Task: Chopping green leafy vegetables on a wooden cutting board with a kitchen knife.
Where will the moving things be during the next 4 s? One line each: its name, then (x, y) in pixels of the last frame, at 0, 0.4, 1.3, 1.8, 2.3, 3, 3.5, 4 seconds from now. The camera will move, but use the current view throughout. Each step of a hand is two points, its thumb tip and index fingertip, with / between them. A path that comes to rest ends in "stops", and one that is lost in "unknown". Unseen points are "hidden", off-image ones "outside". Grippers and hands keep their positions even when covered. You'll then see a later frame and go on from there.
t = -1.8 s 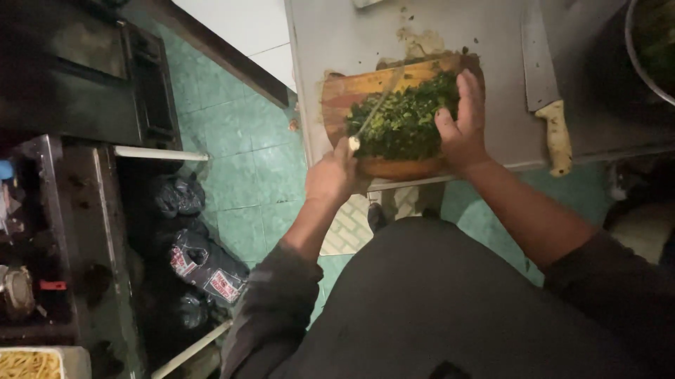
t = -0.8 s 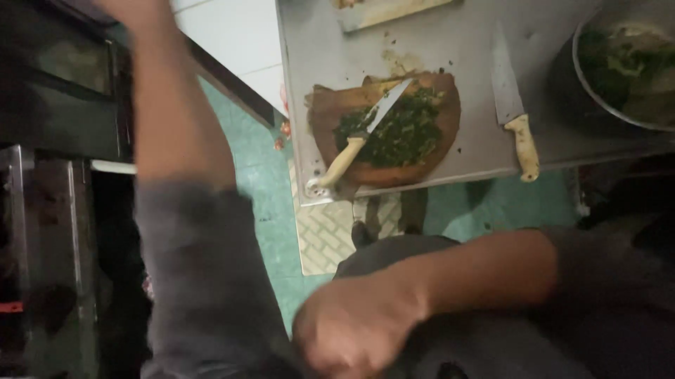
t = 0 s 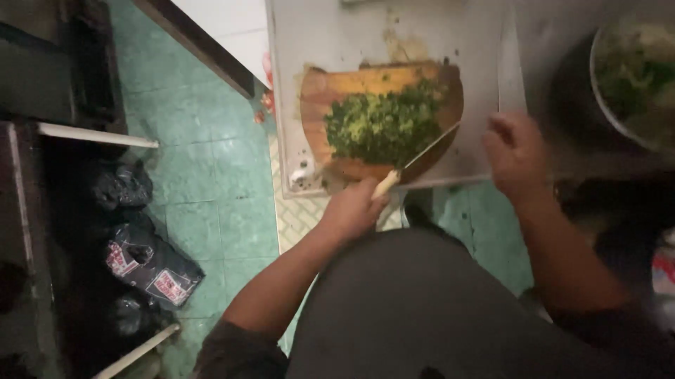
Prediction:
smaller kitchen knife with cream handle: (406, 166) (409, 142) (451, 117) (449, 119) (435, 125) (403, 123) (372, 126) (341, 130)
pile of finely chopped greens: (384, 124) (384, 109) (390, 117) stops
left hand: (383, 191)/(371, 181) (376, 185)/(367, 173) (429, 176)/(413, 139) (423, 174)/(407, 137) (411, 172)/(395, 137) (387, 172)/(373, 136) (364, 173)/(348, 139) (345, 170)/(328, 135)
right hand: (489, 130)/(493, 116) (480, 67)/(482, 41) (453, 91)/(449, 60) (450, 91)/(447, 57) (440, 90)/(442, 56) (436, 92)/(440, 57) (433, 92)/(441, 56) (428, 94)/(438, 60)

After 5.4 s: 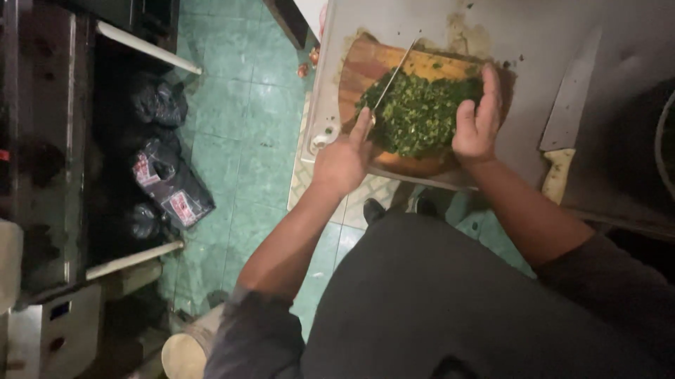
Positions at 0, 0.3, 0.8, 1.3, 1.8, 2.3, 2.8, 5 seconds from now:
smaller kitchen knife with cream handle: (379, 103) (394, 115) (412, 126) (340, 122) (376, 128) outside (369, 78) outside
pile of finely chopped greens: (419, 114) (419, 114) (419, 114) (402, 116) (425, 116) outside (427, 118) (427, 118)
left hand: (369, 151)/(364, 110) (381, 159)/(375, 117) (394, 171)/(396, 131) (331, 160)/(322, 131) (371, 169)/(362, 135) (491, 46)/outside (352, 125)/(347, 90) (383, 69)/(377, 21)
right hand: (462, 105)/(482, 75) (464, 106)/(484, 73) (461, 108)/(482, 74) (377, 126)/(407, 79) (381, 112)/(385, 89) outside outside (509, 0)/outside

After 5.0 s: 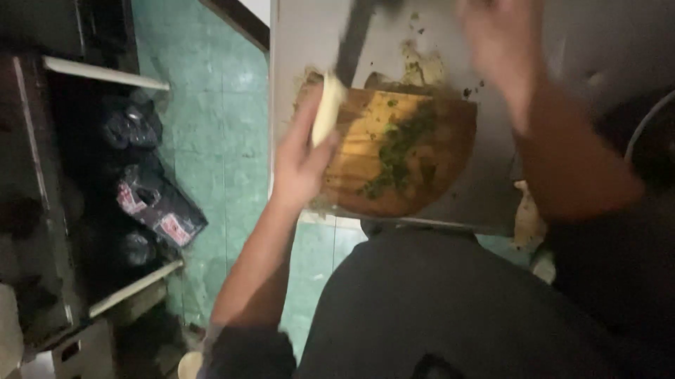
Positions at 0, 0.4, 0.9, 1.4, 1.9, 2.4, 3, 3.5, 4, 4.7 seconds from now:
smaller kitchen knife with cream handle: (343, 68) (354, 199) (319, 212) (380, 203) (371, 46) (317, 201) (351, 211) (394, 214) (372, 218) (288, 213)
pile of finely chopped greens: (401, 147) (393, 186) (376, 189) (401, 159) (408, 20) hidden hidden hidden hidden hidden
bunch of unchopped leafy greens: hidden hidden hidden (657, 173) (657, 173) (657, 173) (657, 173) (633, 145) (634, 145) (362, 160)
left hand: (333, 142)/(318, 97) (323, 220)/(328, 192) (322, 246)/(315, 214) (384, 243)/(371, 202) (361, 137)/(348, 80) (308, 242)/(306, 210) (328, 249)/(324, 218) (365, 259)/(353, 230) (354, 267)/(340, 238) (294, 253)/(283, 224)
right hand: (462, 41)/(464, 9) (441, 125)/(462, 91) (356, 196)/(373, 160) (393, 148)/(400, 131) (457, 13)/(456, 17) (407, 191)/(400, 181) (661, 180)/outside (591, 189)/(587, 149) (646, 152)/(668, 110) (378, 175)/(367, 149)

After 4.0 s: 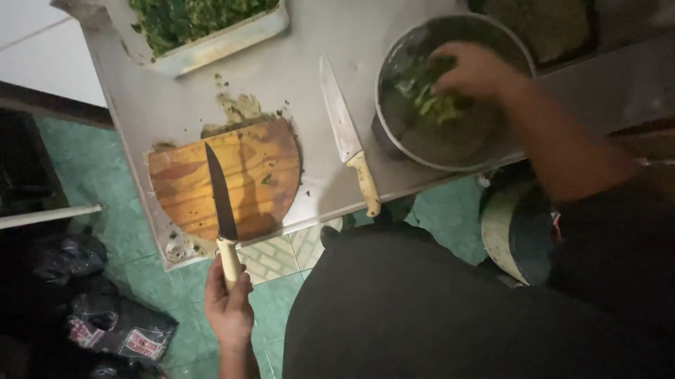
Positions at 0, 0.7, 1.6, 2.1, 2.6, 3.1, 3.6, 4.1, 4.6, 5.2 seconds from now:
smaller kitchen knife with cream handle: (226, 224) (171, 239) (200, 218) (215, 227) (226, 218) (224, 218) (195, 225) (196, 208) (186, 207) (186, 207)
bunch of unchopped leafy greens: (427, 89) (211, 180) (230, 183) stops
round metal pot: (455, 93) (455, 93) (455, 93) (455, 93) (455, 93) (455, 93) (455, 93) (455, 93) (455, 93) (490, 47)
left hand: (244, 275)/(225, 255) (192, 287)/(174, 265) (219, 271)/(198, 251) (239, 276)/(216, 256) (248, 272)/(226, 251) (243, 272)/(221, 252) (214, 275)/(192, 256) (213, 251)/(189, 235) (331, 201)/(312, 175) (473, 82)/(448, 68)
right hand: (436, 91)/(436, 56) (230, 188)/(210, 171) (418, 77)/(425, 68) (416, 98)/(408, 96) (401, 137)/(400, 130) (444, 131)/(435, 127) (270, 179)/(251, 172) (277, 211)/(255, 205) (444, 138)/(447, 107) (537, 49)/(538, 47)

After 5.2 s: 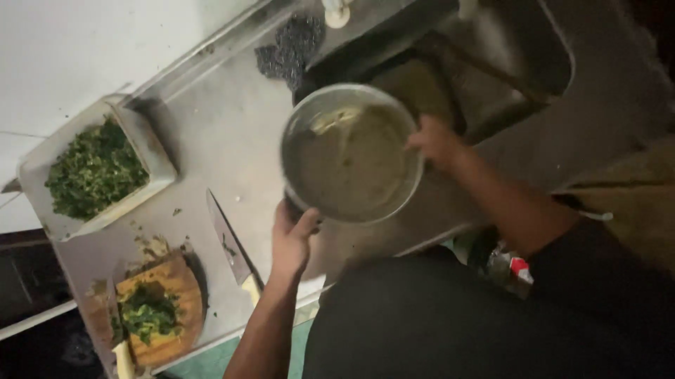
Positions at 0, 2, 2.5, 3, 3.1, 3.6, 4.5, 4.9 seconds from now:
smaller kitchen knife with cream handle: (118, 335) (118, 335) (118, 335) (118, 335) (118, 335) (118, 335) (116, 335) (113, 348)
bunch of unchopped leafy greens: (150, 311) (150, 311) (150, 311) (150, 311) (150, 311) (150, 311) (139, 306) (132, 320)
round metal pot: (352, 154) (410, 99) (410, 99) (410, 99) (410, 99) (410, 99) hidden hidden
left hand: (312, 211)/(300, 193) (380, 180)/(372, 177) (368, 185)/(367, 175) (247, 302)/(230, 298) (240, 316)/(227, 310) outside (131, 364)/(120, 350) outside/(129, 363)

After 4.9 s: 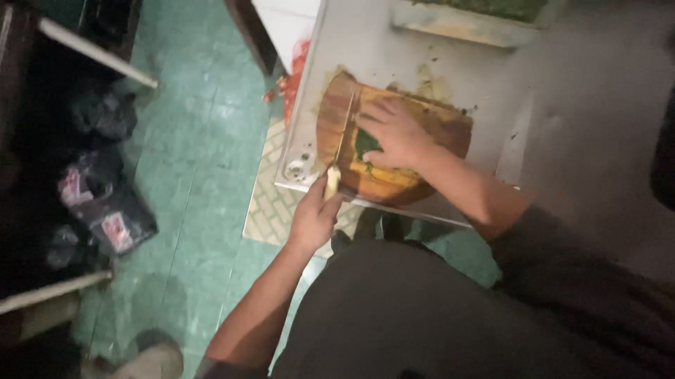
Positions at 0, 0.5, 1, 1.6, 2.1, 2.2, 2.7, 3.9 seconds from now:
smaller kitchen knife with cream handle: (339, 153) (348, 157) (358, 155) (344, 147) (350, 145) (353, 148) (355, 139) (372, 144)
bunch of unchopped leafy greens: (378, 142) (381, 137) (377, 133) (377, 153) (378, 160) (377, 155) (378, 146) (382, 150)
left hand: (340, 198)/(334, 179) (345, 199)/(334, 176) (376, 196)/(351, 176) (346, 185)/(327, 172) (346, 182)/(331, 170) (349, 192)/(330, 175) (370, 184)/(343, 168) (376, 178)/(355, 168)
right hand: (373, 158)/(365, 120) (381, 153)/(388, 112) (367, 148)/(371, 112) (371, 151)/(366, 142) (372, 149)/(369, 142) (374, 149)/(369, 142) (382, 143)/(381, 133) (395, 143)/(397, 136)

